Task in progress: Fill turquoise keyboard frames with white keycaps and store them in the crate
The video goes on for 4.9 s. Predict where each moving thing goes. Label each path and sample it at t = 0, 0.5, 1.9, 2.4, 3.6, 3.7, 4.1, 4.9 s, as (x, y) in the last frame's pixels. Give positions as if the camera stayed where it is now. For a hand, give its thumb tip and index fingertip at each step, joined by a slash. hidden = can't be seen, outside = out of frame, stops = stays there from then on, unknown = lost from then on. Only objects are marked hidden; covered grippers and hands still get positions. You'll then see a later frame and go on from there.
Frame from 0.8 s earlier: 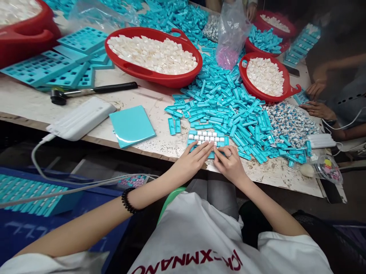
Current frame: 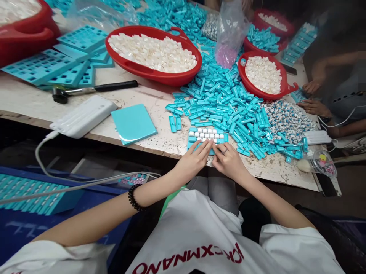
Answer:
white keycap: hidden hidden hidden hidden (158, 61) (160, 63) (182, 93) (213, 138)
left hand: (202, 157)/(213, 147) (207, 159)/(216, 144) (192, 143)/(195, 127) (193, 143)/(196, 129) (189, 144)/(186, 144) (189, 144)/(186, 144) (190, 144)/(194, 138) (190, 142)/(195, 141)
right hand: (215, 154)/(209, 145) (267, 127)/(263, 122) (205, 146)/(204, 146) (206, 146)/(205, 146) (160, 68)/(158, 66) (162, 67)/(157, 63) (175, 92)/(182, 92) (213, 139)/(212, 139)

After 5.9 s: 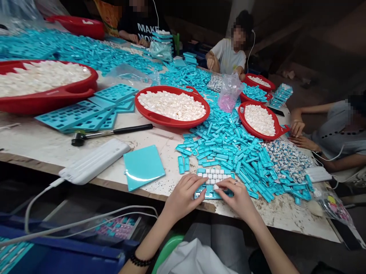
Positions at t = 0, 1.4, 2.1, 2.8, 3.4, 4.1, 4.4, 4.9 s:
left hand: (204, 189)/(210, 180) (217, 201)/(218, 186) (211, 201)/(215, 186) (214, 203)/(217, 186) stops
right hand: (217, 189)/(214, 187) (222, 198)/(214, 186) stops

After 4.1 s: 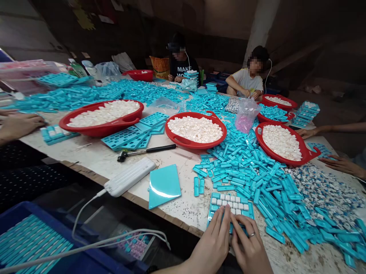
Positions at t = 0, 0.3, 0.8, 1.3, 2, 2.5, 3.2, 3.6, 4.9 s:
left hand: (229, 235)/(232, 215) (230, 236)/(234, 216) (230, 234)/(234, 215) (229, 231)/(233, 212) (225, 235)/(231, 215) (227, 230)/(231, 213) (229, 233)/(232, 216) (225, 233)/(231, 214) (200, 255)/(210, 242)
right hand: (237, 232)/(230, 215) (237, 232)/(230, 215) (237, 232)/(229, 216) (237, 221)/(233, 216) (235, 222)/(229, 218) (239, 227)/(226, 214) (235, 235)/(227, 215) (234, 241)/(228, 215) (296, 183)/(294, 180)

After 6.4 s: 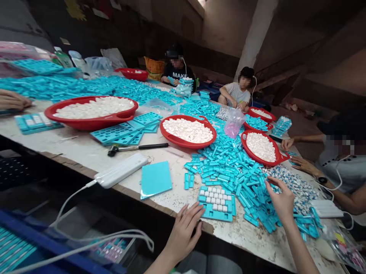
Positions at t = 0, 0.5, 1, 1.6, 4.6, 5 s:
small blue and white key switch: (266, 180) (207, 208) (207, 207) (205, 210) hidden hidden
left hand: (197, 220)/(208, 206) (196, 224)/(206, 214) (195, 224)/(206, 212) (196, 226)/(207, 211) (195, 222)/(197, 223) (194, 224)/(189, 235)
right hand: (268, 182)/(267, 179) (208, 210)/(205, 208) (211, 207)/(209, 204) (209, 208)/(206, 204) (297, 246)/(333, 273) (268, 229)/(271, 234)

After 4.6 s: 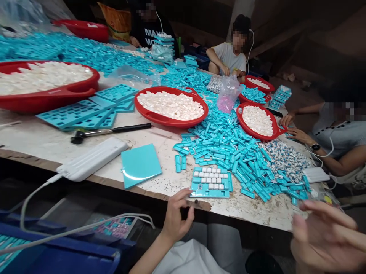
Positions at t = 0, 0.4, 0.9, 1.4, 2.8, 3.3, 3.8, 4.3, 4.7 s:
left hand: (188, 204)/(189, 205) (186, 205)/(182, 218) (179, 211)/(173, 225) (183, 209)/(180, 222) unknown
right hand: (295, 219)/(332, 244) (261, 199)/(264, 203) (264, 200)/(261, 196) (264, 189)/(260, 184) (227, 167)/(223, 166) (202, 161)/(197, 160) (218, 152)/(220, 151) (233, 151)/(239, 156) (233, 152)/(240, 158)

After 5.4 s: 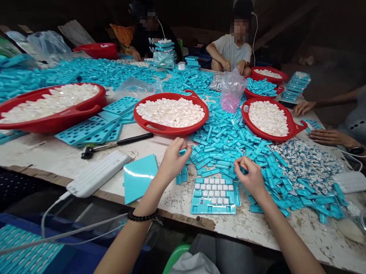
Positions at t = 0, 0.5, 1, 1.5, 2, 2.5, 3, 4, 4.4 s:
long turquoise keycap: hidden hidden (232, 143) (213, 176) (200, 202) (203, 202) stops
small blue and white key switch: hidden hidden hidden hidden hidden hidden hidden (305, 175) (271, 194)
left hand: (191, 145)/(184, 151) (221, 153)/(226, 144) (233, 143)/(235, 141) (210, 175)/(216, 171) (197, 205)/(202, 199) (196, 207)/(206, 202) (195, 215)/(208, 202) (198, 194)/(203, 177) (187, 199)/(193, 191)
right hand: (237, 163)/(246, 172) (237, 162)/(234, 159) (235, 162)/(232, 162) (218, 179)/(214, 176) (207, 204)/(205, 200) (210, 207)/(203, 204) (210, 213)/(200, 202) (303, 174)/(303, 169) (270, 196)/(277, 182)

